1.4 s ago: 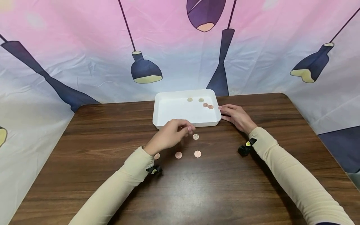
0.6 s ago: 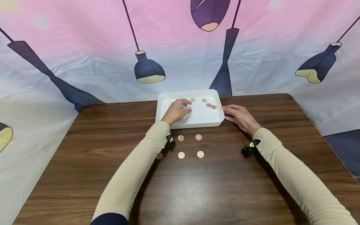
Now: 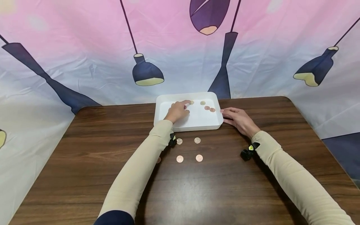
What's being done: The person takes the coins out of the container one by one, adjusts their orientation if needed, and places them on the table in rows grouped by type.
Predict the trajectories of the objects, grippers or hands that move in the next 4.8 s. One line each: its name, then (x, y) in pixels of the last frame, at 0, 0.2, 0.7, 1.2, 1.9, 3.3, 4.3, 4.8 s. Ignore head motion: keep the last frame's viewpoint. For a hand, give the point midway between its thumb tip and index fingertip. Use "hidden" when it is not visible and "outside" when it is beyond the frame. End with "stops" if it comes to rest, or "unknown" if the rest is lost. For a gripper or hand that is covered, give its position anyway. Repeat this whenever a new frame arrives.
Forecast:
silver coin: (192, 103) (191, 103) (189, 107) (183, 112) (183, 115) (183, 115) (182, 114) (183, 112)
left hand: (185, 106) (186, 106) (184, 110) (175, 115) (178, 115) (179, 116) (178, 114) (179, 112)

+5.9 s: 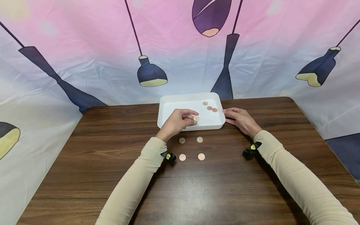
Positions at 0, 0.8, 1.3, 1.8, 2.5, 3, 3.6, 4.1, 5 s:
silver coin: (196, 118) (205, 127) (207, 133) (207, 137) (209, 139) (214, 138) (217, 139) stops
left hand: (193, 119) (202, 129) (204, 135) (204, 139) (206, 140) (209, 139) (210, 139) (203, 129) (154, 110)

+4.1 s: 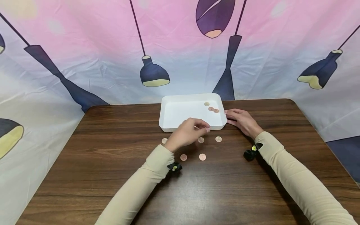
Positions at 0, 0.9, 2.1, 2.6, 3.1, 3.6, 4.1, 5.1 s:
copper coin: (210, 109) (210, 109) (210, 109) (210, 108) (203, 112) (195, 113) stops
left hand: (205, 129) (156, 110) (156, 112) stops
right hand: (220, 112) (220, 112) (220, 103) (207, 108) (199, 113) (193, 111) (191, 114) (190, 115)

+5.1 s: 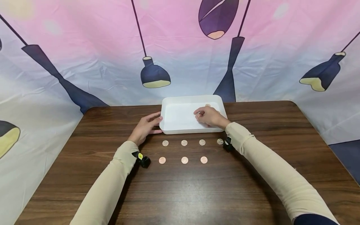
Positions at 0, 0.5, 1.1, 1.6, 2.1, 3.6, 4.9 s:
copper coin: (197, 116) (198, 116) (204, 113) (218, 126) (226, 152) (224, 158) (224, 159)
right hand: (191, 116) (192, 117) (198, 113) (214, 127) (222, 153) (221, 157) (206, 107)

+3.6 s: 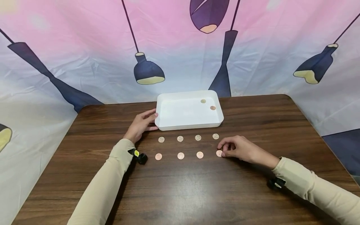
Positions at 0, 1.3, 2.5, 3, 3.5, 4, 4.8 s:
silver coin: (203, 101) (203, 102) (190, 109) (190, 110) (190, 110) (192, 110) (193, 111)
right hand: (216, 152) (201, 103) (186, 111) stops

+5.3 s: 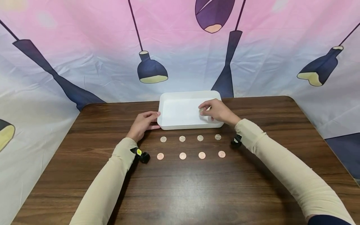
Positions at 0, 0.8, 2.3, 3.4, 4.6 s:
silver coin: (201, 111) (231, 118) (238, 135) (238, 136) hidden
copper coin: (216, 108) (216, 108) (216, 108) (215, 108) (196, 112)
right hand: (195, 111) (225, 119) (234, 136) (213, 111) (193, 111)

